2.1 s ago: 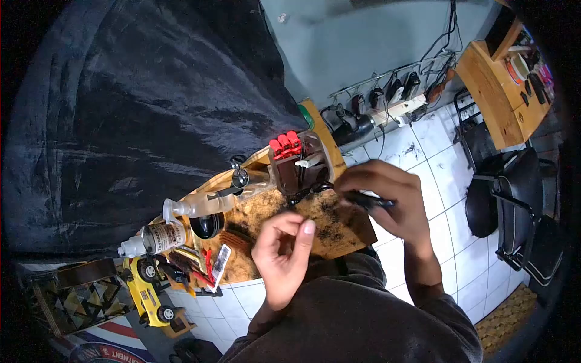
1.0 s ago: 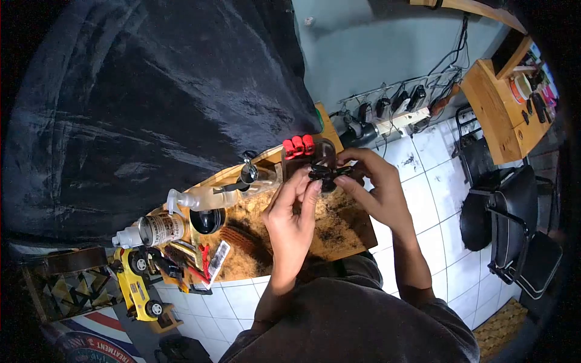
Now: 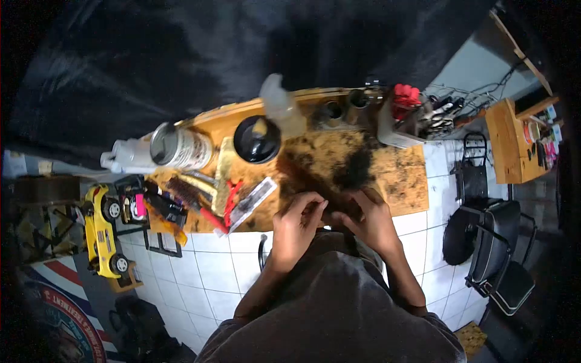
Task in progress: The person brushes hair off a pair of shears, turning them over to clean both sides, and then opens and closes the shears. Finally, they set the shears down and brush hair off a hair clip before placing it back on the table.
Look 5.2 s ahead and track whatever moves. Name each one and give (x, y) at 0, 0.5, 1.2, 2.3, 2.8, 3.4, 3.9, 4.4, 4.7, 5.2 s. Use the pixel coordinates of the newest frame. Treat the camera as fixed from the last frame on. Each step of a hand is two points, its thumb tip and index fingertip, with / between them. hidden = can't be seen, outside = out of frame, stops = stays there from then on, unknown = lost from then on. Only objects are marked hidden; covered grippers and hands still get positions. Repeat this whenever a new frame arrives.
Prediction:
wooden cleaning brush: (307, 180) (297, 186) (267, 203) (363, 212) (336, 202) (266, 232) (261, 249) (260, 250) (276, 227) (325, 244)
red hair clip: (231, 200) (231, 200) (232, 193) (295, 212) (283, 208) (282, 200) (272, 211) (263, 219) (256, 233) (277, 255)
left hand: (324, 205)/(319, 198) (244, 232)/(238, 226) (229, 212)/(223, 206) (269, 209)/(265, 196) (283, 212)/(297, 201) (260, 218)/(274, 211) (258, 221)/(271, 215) (239, 229)/(258, 215) (243, 233)/(261, 222) (267, 256)/(285, 252)
right hand: (337, 214)/(345, 196) (320, 222)/(330, 207) (280, 237)/(289, 227) (308, 234)/(321, 223) (299, 232)/(314, 217) (294, 253)/(291, 244) (283, 266)/(285, 241) (273, 272)/(284, 248) (273, 261)/(290, 237) (311, 275)/(322, 263)

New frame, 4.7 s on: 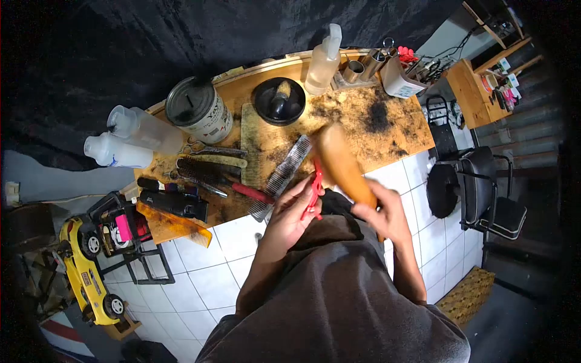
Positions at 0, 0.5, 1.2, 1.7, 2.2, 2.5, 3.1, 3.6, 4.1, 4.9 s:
wooden cleaning brush: (345, 168) (386, 177) (424, 240) (414, 240) (382, 270) (422, 209) (415, 221) (363, 226) (353, 218) (368, 125)
red hair clip: (315, 189) (347, 204) (431, 211) (408, 225) (376, 239) (412, 237) (410, 196) (335, 199) (316, 181) (328, 170)
left hand: (306, 189)/(319, 175) (341, 205)/(353, 198) (427, 217)/(429, 215) (404, 232)/(408, 228) (375, 248)/(378, 238) (410, 240)/(413, 232) (408, 209)/(413, 205) (332, 218)/(339, 202) (313, 189)/(320, 178) (331, 177)/(328, 161)
right hand: (350, 207)/(358, 177) (384, 212)/(384, 201) (431, 253)/(432, 238) (417, 258)/(422, 241) (394, 280)/(395, 258) (426, 231)/(425, 216) (425, 233)/(424, 211) (374, 240)/(369, 210) (368, 232)/(359, 202) (384, 155)/(382, 138)

